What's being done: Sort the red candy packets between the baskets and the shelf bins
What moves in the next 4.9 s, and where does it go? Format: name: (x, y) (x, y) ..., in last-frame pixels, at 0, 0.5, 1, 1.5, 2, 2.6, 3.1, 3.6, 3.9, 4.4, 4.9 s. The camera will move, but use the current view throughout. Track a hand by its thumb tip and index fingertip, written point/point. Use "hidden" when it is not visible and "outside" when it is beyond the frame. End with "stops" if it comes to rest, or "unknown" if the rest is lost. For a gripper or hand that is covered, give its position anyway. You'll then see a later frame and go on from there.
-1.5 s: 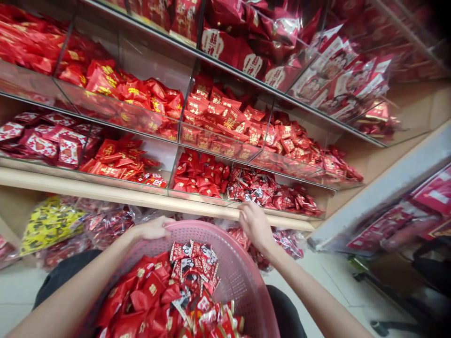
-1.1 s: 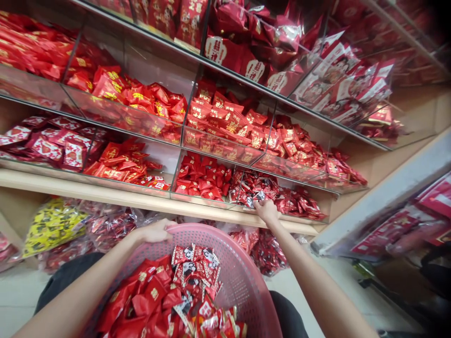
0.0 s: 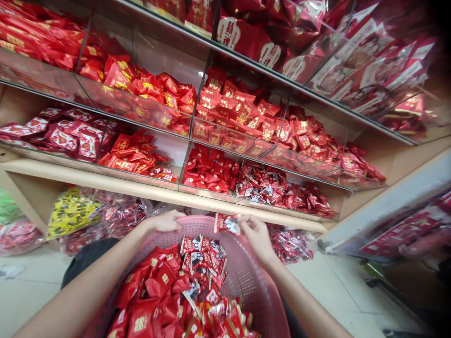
pink plastic basket: (196, 291) (189, 290) (192, 287) (192, 280) (193, 280) (196, 281) (194, 285) stops
red candy packet with cartoon couple: (227, 223) (202, 242) (200, 242) (200, 242) (200, 242) (200, 242) hidden hidden hidden hidden hidden
red candy packet with cartoon couple: hidden hidden hidden hidden (256, 190) (226, 219) (208, 233) (208, 241) (208, 242) (212, 236) (210, 234)
left hand: (180, 232)/(187, 229) (178, 231)/(187, 228) (177, 231)/(185, 228) (178, 231)/(187, 227) (178, 230)/(186, 228) (184, 221)/(193, 214) (197, 236)/(200, 233) (203, 236)/(201, 238) (203, 238)/(201, 241) (204, 228)/(200, 233) (203, 224)/(197, 229)
right hand: (240, 219)/(239, 223) (206, 231)/(210, 238) (232, 218)/(232, 229) (250, 184)/(252, 191) (257, 185)/(255, 194) (243, 217)/(236, 220) (222, 230)/(216, 236) (218, 235)/(214, 237) (220, 233)/(218, 245) (227, 229)/(223, 239) (223, 229)/(218, 237)

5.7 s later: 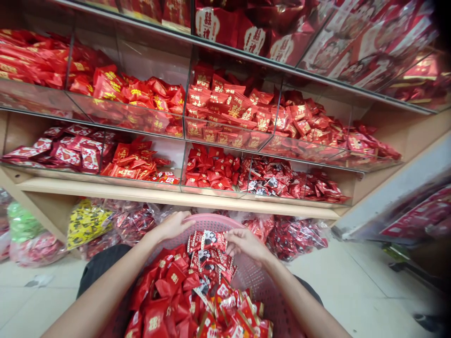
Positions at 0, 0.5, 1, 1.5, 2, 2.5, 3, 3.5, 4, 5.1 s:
pink plastic basket: (201, 289) (199, 290) (200, 288) (200, 286) (200, 278) (202, 276) (203, 282) (204, 286) (201, 289) (201, 281)
red candy packet with cartoon couple: (214, 241) (204, 245) (202, 250) (199, 252) stops
red candy packet with cartoon couple: hidden hidden hidden hidden hidden (278, 180) (276, 179) (237, 224) (235, 272) (235, 276)
right hand: (224, 235)/(227, 242) (212, 249)/(216, 256) (210, 247)/(215, 256) (207, 251)/(211, 257) (258, 192)/(261, 202) (272, 185)/(278, 178) (274, 183)/(281, 178) (237, 232)/(237, 224) (238, 283)/(239, 268) (264, 191)/(273, 196)

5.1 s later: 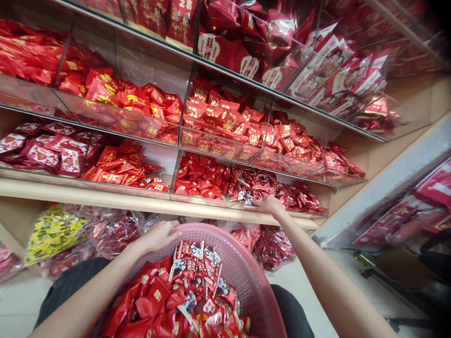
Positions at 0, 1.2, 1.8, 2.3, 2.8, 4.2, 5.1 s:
pink plastic basket: (187, 298) (190, 303) (185, 305) (187, 309) (186, 307) (186, 286) (188, 294)
red candy packet with cartoon couple: (225, 289) (225, 289) (225, 289) (225, 289) (226, 282) (227, 278) (227, 278)
red candy packet with cartoon couple: (256, 198) (212, 251) (196, 258) (215, 254) (209, 259) stops
red candy packet with cartoon couple: hidden hidden hidden hidden hidden (249, 193) (273, 213)
left hand: (182, 233)/(182, 232) (188, 225)/(191, 223) (190, 239)/(191, 242) (188, 227)/(191, 231) (189, 228)/(191, 232) (182, 228)/(184, 228) (182, 228)/(186, 227)
right hand: (253, 201)/(261, 206) (225, 247)/(227, 254) (207, 257)/(208, 269) (224, 254)/(227, 262) (231, 274)/(236, 281) (248, 187)/(250, 186) (271, 209)/(273, 211)

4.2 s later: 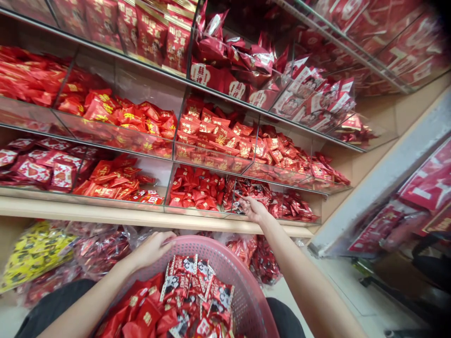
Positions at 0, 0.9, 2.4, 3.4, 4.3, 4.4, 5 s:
pink plastic basket: (180, 306) (182, 315) (180, 324) (179, 310) (182, 320) (182, 322) (173, 333)
red candy packet with cartoon couple: (243, 204) (265, 224) hidden (220, 294) (220, 294) (220, 294) hidden
red candy packet with cartoon couple: hidden hidden hidden (238, 206) (234, 233) (228, 244) (200, 280)
left hand: (176, 242)/(179, 242) (177, 242)/(180, 240) (176, 244)/(180, 240) (176, 243)/(179, 240) (176, 243)/(180, 241) (176, 243)/(180, 242) (188, 248)/(194, 251)
right hand: (243, 197)/(244, 196) (265, 219)/(267, 222) unknown

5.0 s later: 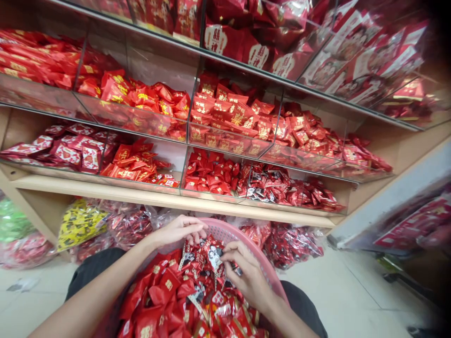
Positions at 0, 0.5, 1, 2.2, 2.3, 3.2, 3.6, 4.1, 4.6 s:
pink plastic basket: (197, 293) (197, 293) (197, 293) (197, 293) (197, 293) (196, 283) (198, 284) (197, 291) (197, 291)
red candy packet with cartoon couple: hidden hidden hidden hidden hidden (262, 185) (267, 191) (212, 235) (213, 223)
left hand: (203, 227)/(209, 231) (206, 238)/(206, 236) (207, 240)/(205, 240) (195, 215)/(197, 207) (195, 214)/(197, 207) (191, 223)/(191, 225) (192, 222)/(192, 223) (211, 240)/(204, 247) (206, 226)/(201, 232)
right hand: (229, 265)/(220, 264) (228, 266)/(218, 261) (232, 262)/(229, 243) (225, 288)/(214, 285) (221, 295)/(212, 284) (260, 184)/(261, 172) (263, 193)/(268, 180) (220, 245)/(210, 229) (226, 228)/(221, 239)

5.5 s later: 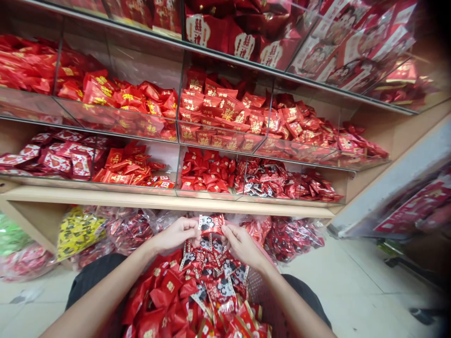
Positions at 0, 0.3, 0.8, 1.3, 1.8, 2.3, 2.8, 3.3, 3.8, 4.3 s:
pink plastic basket: (197, 294) (197, 294) (197, 294) (197, 294) (197, 294) (197, 294) (197, 295) (201, 289) (207, 266) (200, 264)
red candy packet with cartoon couple: (211, 223) (212, 224) (206, 217) (204, 217) (210, 231) (215, 241) (224, 244) stops
left hand: (203, 233)/(200, 242) (201, 232)/(200, 240) (196, 224)/(194, 229) (195, 223)/(194, 229) (203, 238)/(204, 246) (204, 241)/(204, 249) (188, 210)/(189, 214) (192, 223)/(191, 228) (196, 222)/(196, 227) (187, 222)/(189, 224)
right hand: (224, 227)/(224, 241) (224, 228)/(222, 243) (235, 217)/(218, 232) (226, 232)/(219, 231) (222, 234)/(221, 240) (224, 242)/(227, 247) (230, 224)/(227, 244) (237, 218)/(228, 226) (258, 175)/(258, 172) (252, 184)/(250, 174)

